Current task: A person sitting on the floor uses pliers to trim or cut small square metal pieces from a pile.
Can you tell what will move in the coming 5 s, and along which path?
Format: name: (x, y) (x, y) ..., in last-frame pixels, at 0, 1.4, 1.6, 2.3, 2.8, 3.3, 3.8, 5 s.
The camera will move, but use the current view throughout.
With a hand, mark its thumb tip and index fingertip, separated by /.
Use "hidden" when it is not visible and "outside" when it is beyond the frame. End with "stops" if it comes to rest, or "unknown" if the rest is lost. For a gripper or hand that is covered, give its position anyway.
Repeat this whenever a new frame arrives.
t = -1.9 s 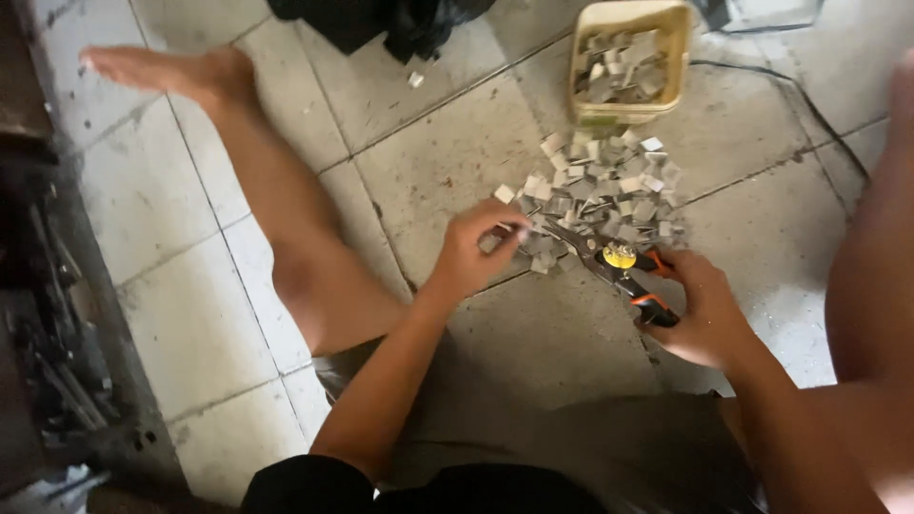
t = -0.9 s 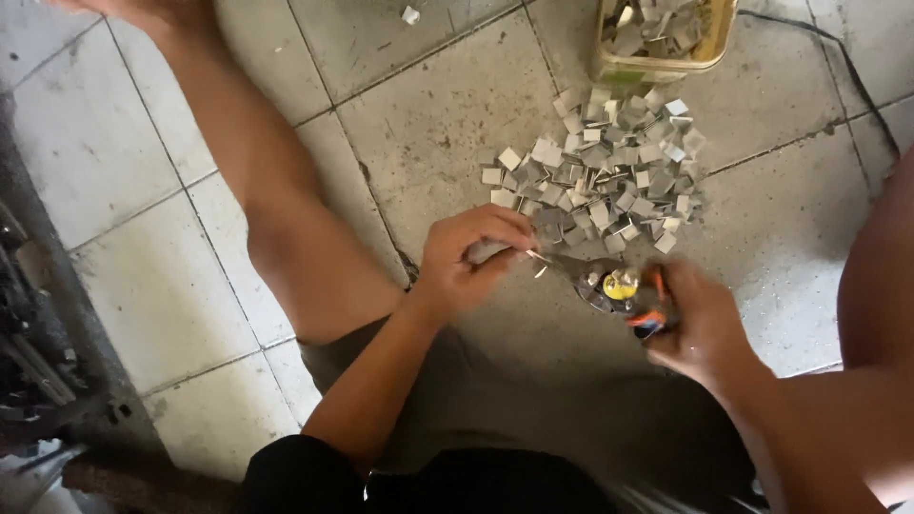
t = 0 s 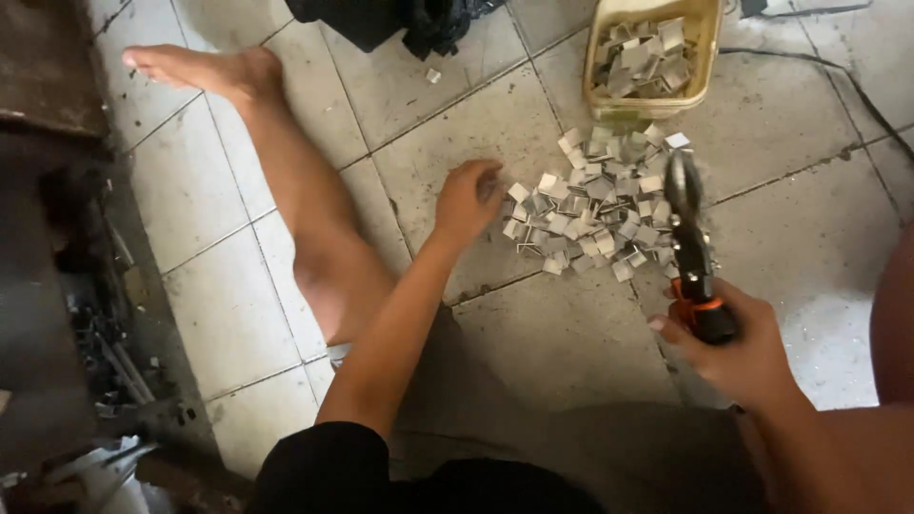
metal snips with black and orange handles: (693, 254) (610, 280) (611, 285) (617, 299) (618, 292) (718, 235) (639, 277) (618, 278)
small square metal piece: hidden (526, 250) (525, 258) (534, 278) (533, 272) (639, 102) hidden hidden
left hand: (500, 190)/(498, 169) (523, 257)/(523, 243) (522, 266)/(520, 253) (535, 283)/(525, 276) (531, 278)/(522, 270) (625, 109)/(630, 93) (516, 194)/(521, 174) (534, 239)/(528, 217)
right hand: (658, 330)/(671, 292) (644, 324)/(647, 257) (646, 327)/(643, 261) (649, 353)/(649, 266) (668, 316)/(654, 284) (695, 290)/(733, 251) (667, 320)/(685, 268) (644, 329)/(658, 270)

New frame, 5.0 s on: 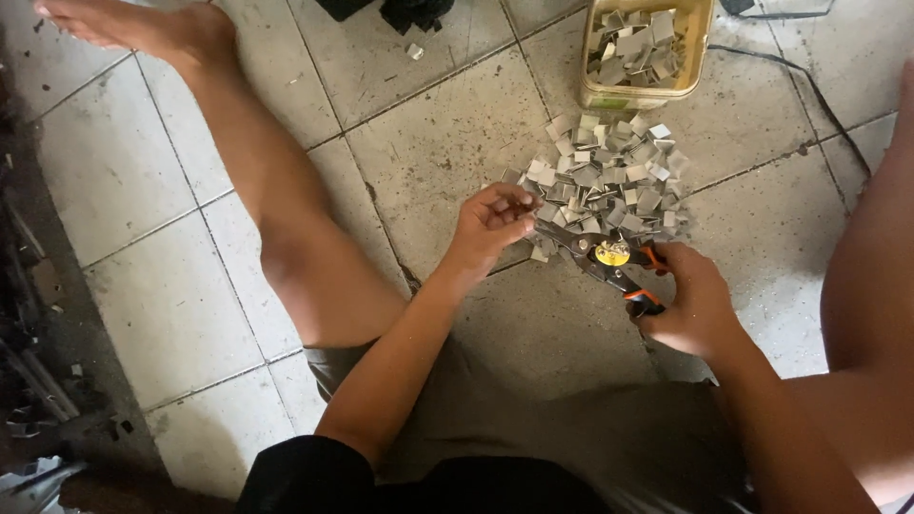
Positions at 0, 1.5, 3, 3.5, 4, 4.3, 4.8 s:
metal snips with black and orange handles: (610, 263) (619, 257) (613, 280) (609, 285) (614, 272) (610, 274) (685, 226)
small square metal piece: (530, 211) (532, 205) (543, 241) (544, 250) (540, 247) (542, 244) (564, 209)
left hand: (534, 223)/(528, 201) (534, 215)/(518, 199) (540, 241)/(541, 234) (541, 253)/(543, 241) (534, 244)/(537, 237) (535, 244)/(538, 234) (563, 225)/(561, 213)
right hand: (636, 312)/(648, 254) (633, 309)/(656, 249) (641, 321)/(642, 269) (618, 328)/(632, 258) (641, 300)/(646, 247) (636, 301)/(641, 252) (682, 270)/(704, 239)

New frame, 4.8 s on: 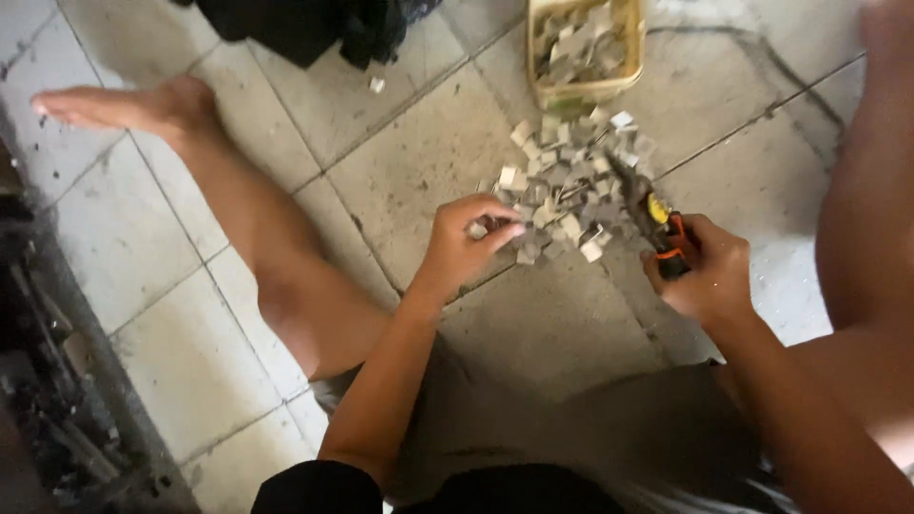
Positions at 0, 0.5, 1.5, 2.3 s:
metal snips with black and orange handles: (650, 214) (675, 203) (605, 238) (593, 242)
small square metal piece: hidden hidden (485, 180) (496, 197)
left hand: (523, 232)/(519, 221) (490, 109)/(488, 101) (488, 181)/(482, 170) (489, 198)/(491, 190)
right hand: (655, 257)/(670, 224) (672, 238)/(702, 190) (625, 281)/(629, 236) (609, 289)/(623, 233)

